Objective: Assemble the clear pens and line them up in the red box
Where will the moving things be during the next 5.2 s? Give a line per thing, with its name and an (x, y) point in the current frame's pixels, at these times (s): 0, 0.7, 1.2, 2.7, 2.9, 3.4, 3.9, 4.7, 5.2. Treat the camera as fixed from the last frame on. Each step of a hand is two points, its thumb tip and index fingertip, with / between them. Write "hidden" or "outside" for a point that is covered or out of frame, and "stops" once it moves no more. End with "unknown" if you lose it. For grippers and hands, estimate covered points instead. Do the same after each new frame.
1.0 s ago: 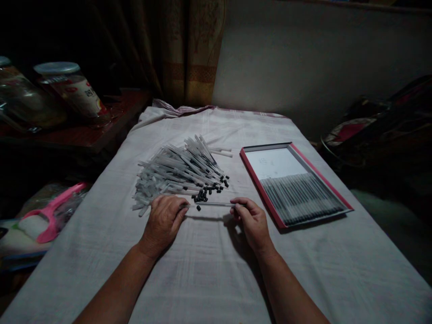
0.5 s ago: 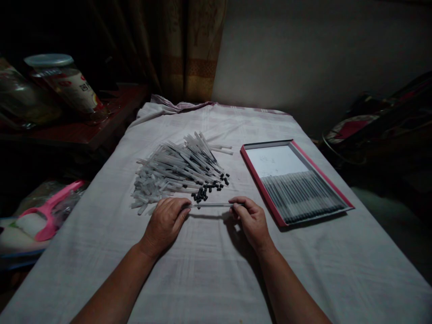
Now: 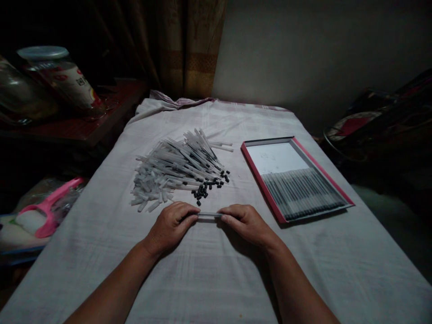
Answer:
clear pen: (210, 214) (210, 210) (293, 197) hidden hidden hidden hidden hidden hidden
black ink refill: hidden hidden hidden (195, 163) (200, 169) (205, 168) (207, 164) (224, 195) (214, 198)
left hand: (197, 215)/(200, 214) (196, 212)/(199, 203) (195, 208)/(199, 203) (191, 204)/(190, 215) (190, 206)/(193, 206) (191, 206)/(193, 202) (191, 206)/(192, 202) (186, 203)/(191, 195) (188, 205)/(193, 198)
right hand: (222, 217)/(214, 220) (229, 211)/(222, 214) (294, 195)/(290, 194) (204, 170)/(205, 172) (212, 180)/(210, 180) (217, 179)/(213, 178) (218, 174)/(218, 175) (247, 187)/(244, 189) (237, 191)/(233, 191)

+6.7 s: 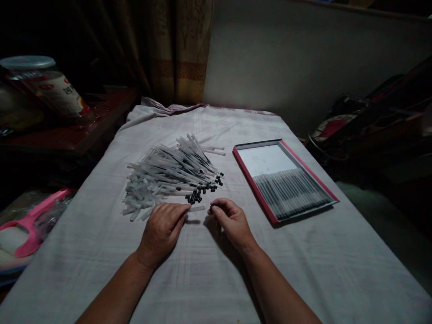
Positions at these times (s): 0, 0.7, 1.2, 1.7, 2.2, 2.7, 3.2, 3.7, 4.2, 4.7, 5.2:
clear pen barrel: (186, 210) (190, 211) (190, 213) (190, 213) (190, 213) (190, 213) (191, 214) (191, 214) (180, 209) (163, 206) (159, 198)
small black end plug: (211, 208) (207, 210) (207, 212) (208, 213) (208, 212) (208, 212) hidden hidden hidden (174, 199) (155, 186)
right hand: (210, 207)/(211, 205) (210, 213)/(205, 209) (209, 213)/(205, 213) (210, 215)/(207, 214) (211, 215)/(207, 210) (210, 215)/(206, 210) (210, 213)/(208, 222) (209, 215)/(204, 218) (210, 190)/(207, 187) (207, 190)/(203, 186) (182, 191)/(182, 189)

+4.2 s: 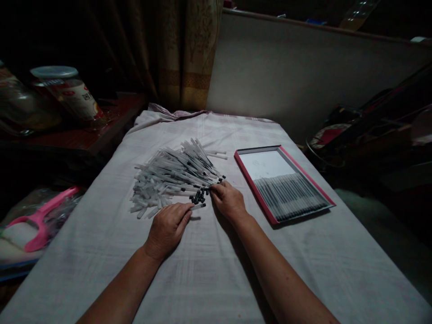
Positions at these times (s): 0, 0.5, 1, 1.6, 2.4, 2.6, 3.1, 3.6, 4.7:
clear pen barrel: (185, 208) (170, 204) (166, 197) (167, 205) (187, 209) (188, 212) (192, 211) (201, 214) (209, 211)
small black end plug: hidden (180, 198) (163, 185) (155, 194) hidden hidden hidden hidden hidden
clear pen cap: hidden hidden hidden hidden (227, 201) (224, 205) (221, 210) (220, 214) (221, 209)
left hand: (191, 213)/(194, 206) (174, 205)/(177, 199) (167, 200)/(164, 194) (167, 197)/(162, 191) (185, 210)/(185, 203) (186, 211)/(184, 209) (190, 214)/(190, 211) (194, 217)/(194, 214) (201, 215)/(204, 210)
right hand: (213, 192)/(209, 188) (210, 191)/(206, 187) (186, 191)/(186, 189) (192, 189)/(192, 190) (228, 205)/(227, 206) (224, 207)/(222, 204) (224, 212)/(219, 211) (221, 215)/(214, 213) (211, 212)/(210, 208)

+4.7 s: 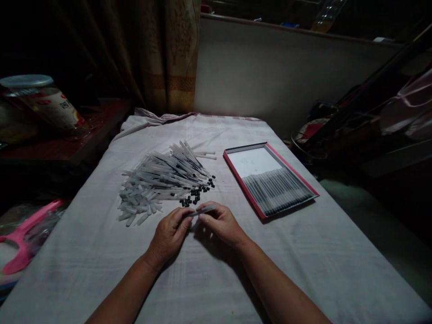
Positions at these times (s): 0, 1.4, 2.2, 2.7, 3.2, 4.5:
black ink refill: hidden hidden (178, 170) (198, 175) (214, 187) (211, 189)
left hand: (191, 217)/(195, 212) (183, 212)/(187, 214) (181, 210)/(185, 219) (181, 210)/(185, 216) (168, 197)/(171, 191) (179, 204)/(179, 200)
right hand: (200, 213)/(200, 209) (225, 181)/(223, 181) (186, 178)/(188, 178) (212, 179)/(210, 181) (231, 179)/(231, 183) (231, 177)/(231, 183)

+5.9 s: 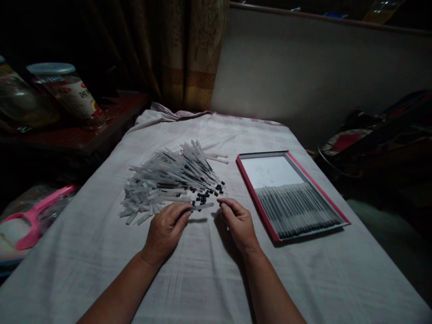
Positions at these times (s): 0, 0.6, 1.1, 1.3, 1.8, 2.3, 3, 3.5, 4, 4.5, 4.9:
small black end plug: (221, 204) (217, 206) (217, 208) (215, 209) hidden hidden hidden (215, 208) (214, 211) stops
right hand: (220, 204)/(216, 201) (217, 207)/(215, 206) (216, 209)/(213, 206) (217, 208)/(214, 211) (216, 208)/(215, 215) (216, 210)/(212, 211) (215, 210)/(212, 213) (215, 210)/(212, 210) (214, 210)/(212, 213) (214, 206)/(215, 215) (212, 211)/(210, 209)

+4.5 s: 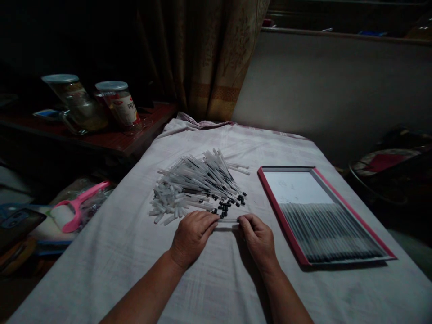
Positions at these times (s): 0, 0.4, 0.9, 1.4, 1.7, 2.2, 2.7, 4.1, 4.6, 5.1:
clear pen barrel: (223, 221) (223, 221) (224, 226) (229, 227) (234, 216) (236, 221) (238, 223) (328, 234) (318, 231) hidden
small black end plug: (237, 221) (237, 222) (243, 227) (252, 228) (258, 228) (263, 229) (265, 231) hidden hidden hidden
left hand: (216, 223)/(221, 218) (218, 224)/(221, 219) (215, 224)/(218, 217) (183, 203)/(178, 187) (196, 213)/(199, 199) (202, 213)/(205, 209) (209, 224)/(215, 216) (218, 235)/(226, 223) (213, 232)/(222, 225) (198, 219)/(200, 203)
right hand: (239, 216)/(238, 225) (237, 220)/(233, 218) (235, 226)/(235, 227) (244, 228)/(243, 228) (248, 227)/(246, 220) (254, 229)/(254, 223) (256, 230)/(253, 225) (332, 229)/(326, 229) (325, 234)/(319, 229) (254, 207)/(249, 204)

